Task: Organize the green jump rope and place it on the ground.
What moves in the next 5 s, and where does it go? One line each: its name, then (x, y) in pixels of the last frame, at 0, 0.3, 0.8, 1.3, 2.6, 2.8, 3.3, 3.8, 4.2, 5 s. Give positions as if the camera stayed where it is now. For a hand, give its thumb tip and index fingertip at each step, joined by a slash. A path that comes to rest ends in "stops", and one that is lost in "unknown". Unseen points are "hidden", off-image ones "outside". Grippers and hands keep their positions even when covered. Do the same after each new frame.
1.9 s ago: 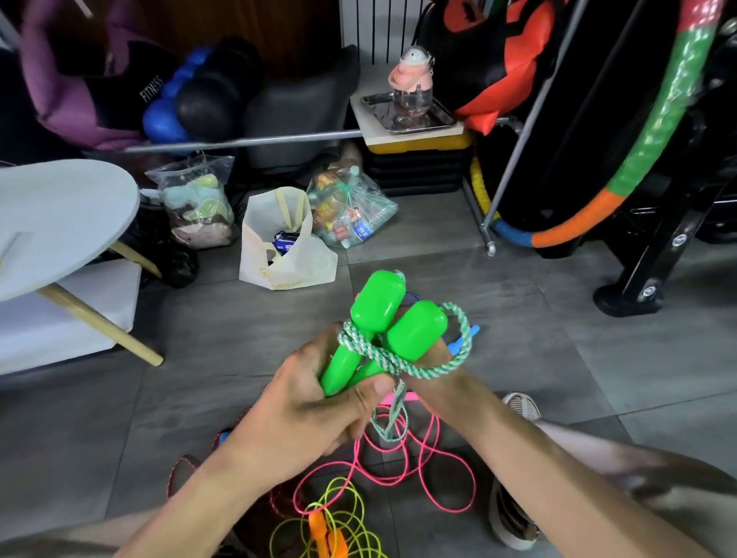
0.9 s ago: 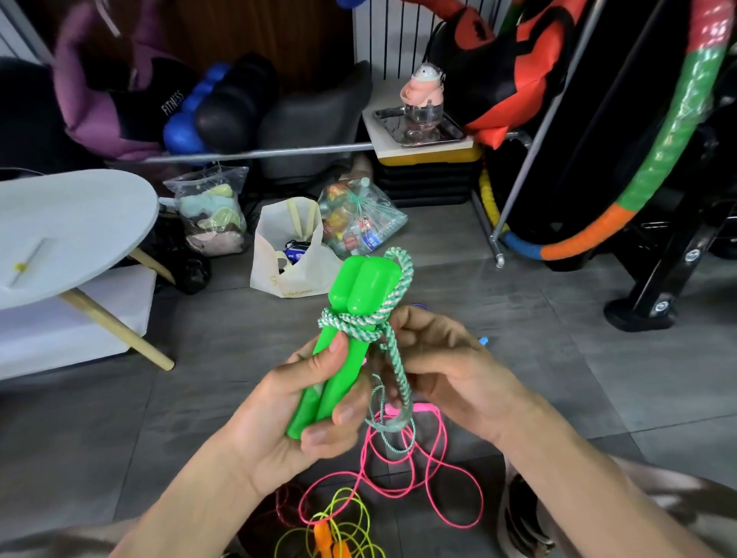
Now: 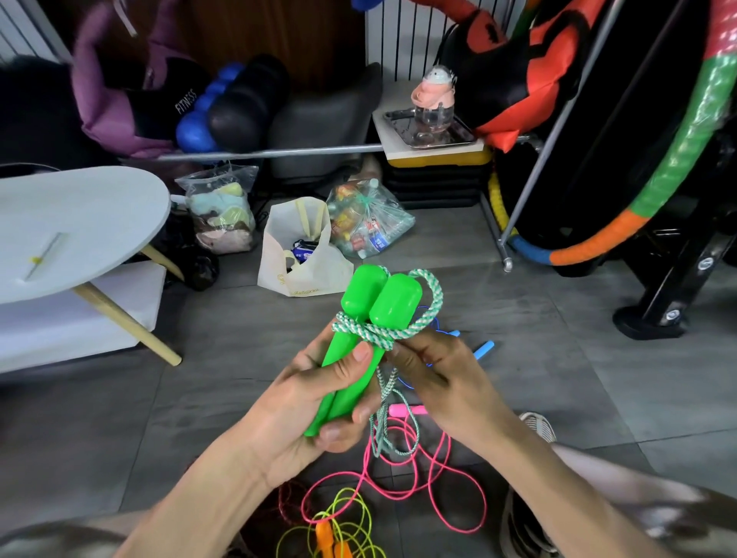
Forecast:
green jump rope: (366, 339) (364, 341) (354, 336) (358, 343) (368, 331) (391, 356) (423, 413) (360, 317) (371, 308) (344, 295)
left hand: (377, 359)/(379, 351) (375, 358)/(379, 352) (370, 351)/(370, 355) (373, 357)/(380, 342) (371, 354)/(368, 339) (372, 376)/(375, 342) (398, 412)/(404, 400) (376, 352)/(353, 374) (376, 346)/(364, 359) (347, 324)/(326, 342)
right hand: (386, 343)/(388, 366) (377, 352)/(378, 373) (361, 384)/(367, 404) (360, 406)/(380, 425) (388, 376)/(421, 403) (399, 377)/(427, 410) (380, 381)/(427, 365) (368, 328)/(388, 367) (386, 306)/(406, 352) (361, 363)/(343, 368)

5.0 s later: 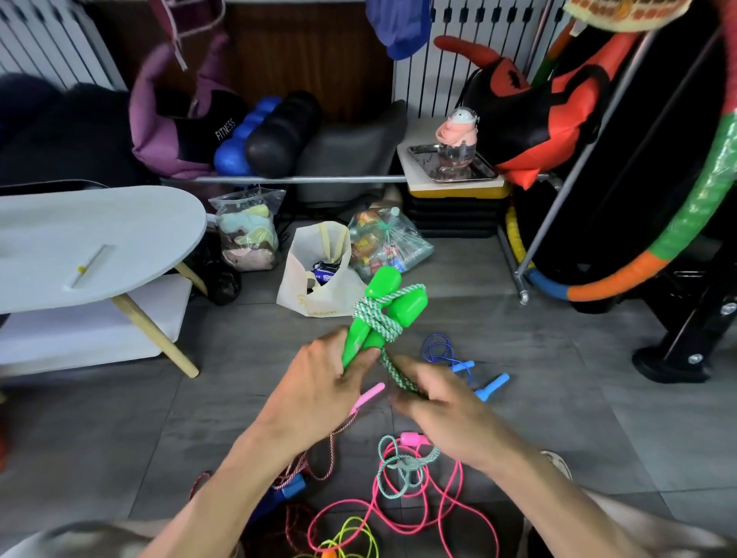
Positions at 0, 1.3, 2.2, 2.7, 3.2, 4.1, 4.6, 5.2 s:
green jump rope: (378, 321) (449, 427) (386, 327) (396, 339) (418, 387) (482, 469) (412, 356) (393, 336)
left hand: (379, 349)/(358, 365) (418, 452)/(407, 430) (377, 352)/(357, 368) (385, 368)/(365, 361) (371, 414)/(386, 401) (461, 477)/(404, 481) (376, 343)/(402, 398) (355, 333)/(371, 357)
right hand: (390, 387)/(375, 391) (458, 372)/(467, 372) (403, 355)/(408, 372) (418, 395)/(412, 400) (417, 419)/(446, 432) (385, 358)/(437, 405) (414, 391)/(414, 396) (389, 381)/(384, 416)

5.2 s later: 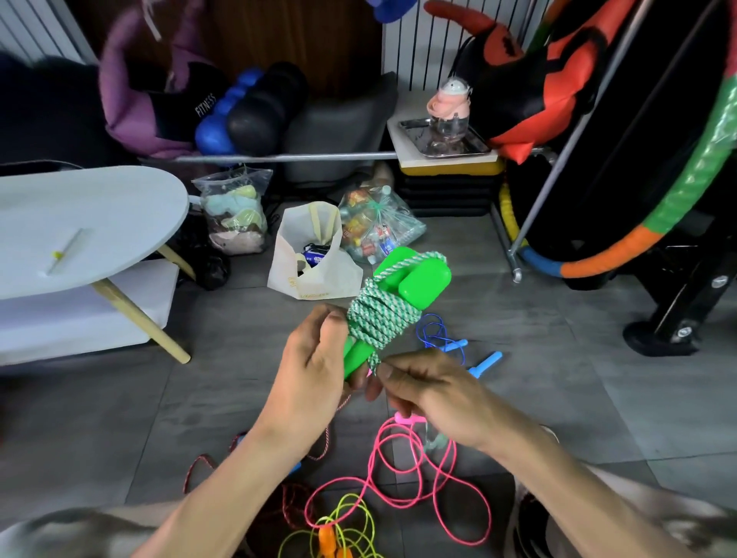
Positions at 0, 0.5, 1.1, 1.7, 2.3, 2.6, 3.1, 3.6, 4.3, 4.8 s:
green jump rope: (381, 315) (390, 324) (425, 385) (376, 314) (414, 309) (395, 321) (401, 314) (376, 327) (385, 327) (403, 336)
left hand: (341, 313)/(358, 337) (383, 357)/(381, 351) (380, 403)/(391, 379) (370, 342)/(355, 312) (420, 379)/(409, 311) (413, 392)/(404, 336) (380, 351)/(366, 290) (377, 379)/(376, 330) (383, 372)/(384, 337) (418, 405)/(428, 329)
right hand: (377, 361)/(373, 396) (399, 353)/(411, 379) (419, 352)/(427, 360) (408, 333)/(399, 349) (400, 310)/(416, 358) (391, 327)/(423, 368) (371, 321)/(368, 356) (381, 333)/(410, 382) (374, 351)/(396, 377) (412, 326)/(409, 369)

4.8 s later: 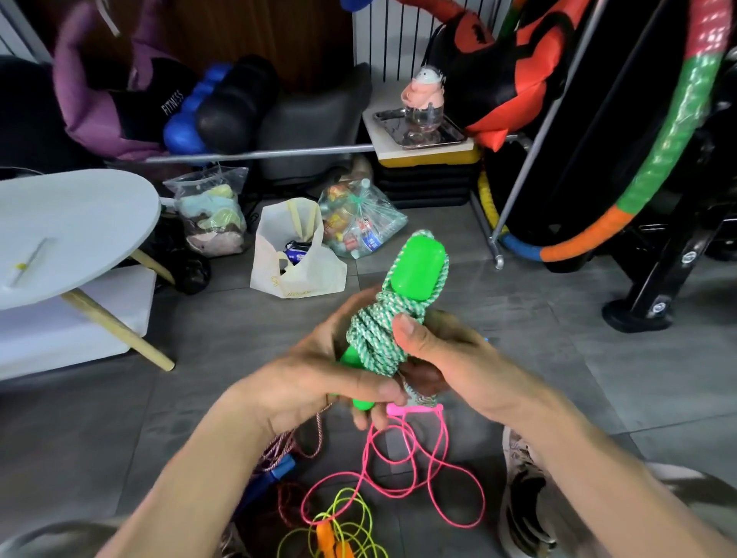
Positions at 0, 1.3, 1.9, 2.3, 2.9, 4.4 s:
green jump rope: (382, 329) (381, 323) (361, 320) (385, 320) (375, 325) (386, 326)
left hand: (402, 398)/(408, 320) (362, 359)/(352, 295) (362, 344)/(351, 300) (398, 373)/(386, 297) (375, 357)/(359, 277) (384, 357)/(387, 347)
right hand: (390, 319)/(389, 363) (357, 348)/(370, 362) (369, 335)/(387, 362) (372, 337)/(371, 335) (366, 341)/(419, 370) (403, 348)/(387, 331)

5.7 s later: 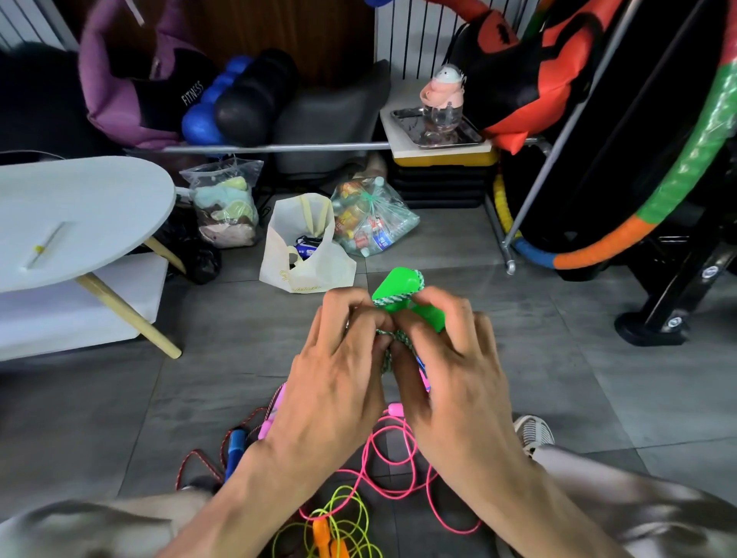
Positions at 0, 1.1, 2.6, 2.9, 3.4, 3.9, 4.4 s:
green jump rope: (391, 334) (392, 343) (397, 342) (385, 337) (393, 332) (401, 358) (404, 359)
left hand: (379, 334)/(389, 327) (382, 328)/(381, 316) (390, 338)/(398, 332) (372, 343)/(381, 329) (405, 337)/(401, 309) (394, 351)/(407, 345) (402, 360)/(406, 346)
right hand: (401, 348)/(395, 314) (422, 359)/(402, 296) (413, 327)/(411, 317) (398, 345)/(400, 323) (443, 359)/(423, 331) (428, 341)/(411, 335) (416, 348)/(424, 335)

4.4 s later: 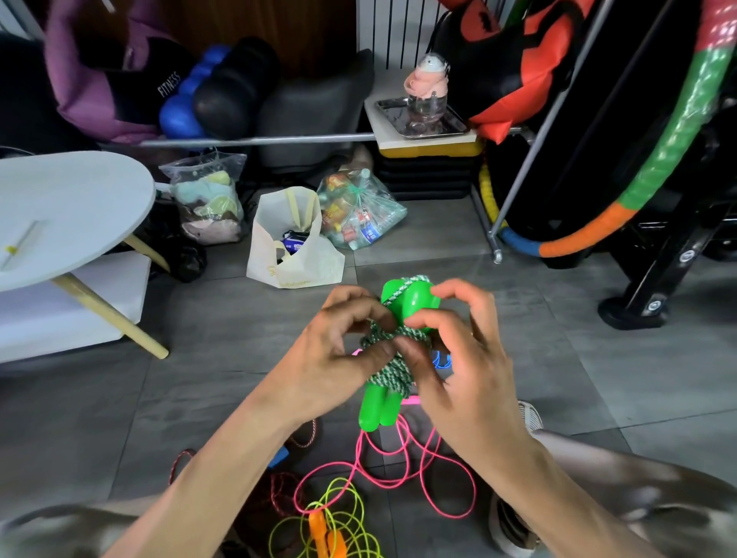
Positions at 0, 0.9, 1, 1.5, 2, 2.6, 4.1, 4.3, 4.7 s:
green jump rope: (394, 349) (403, 336) (403, 342) (401, 355) (398, 354) (396, 359) (375, 332) (380, 337) (388, 343)
left hand: (392, 350)/(396, 336) (397, 323)/(388, 323) (399, 325)/(390, 330) (390, 334)/(389, 338) (392, 338)/(390, 340) (396, 350)/(384, 346) (354, 322)/(362, 323) (361, 326)/(366, 325) (373, 342)/(381, 336)
right hand: (406, 338)/(413, 324) (421, 317)/(418, 307) (420, 316)/(417, 309) (395, 335)/(406, 309) (398, 341)/(404, 305) (397, 337)/(387, 312) (378, 330)/(381, 322) (378, 327)/(381, 330) (396, 340)/(405, 355)

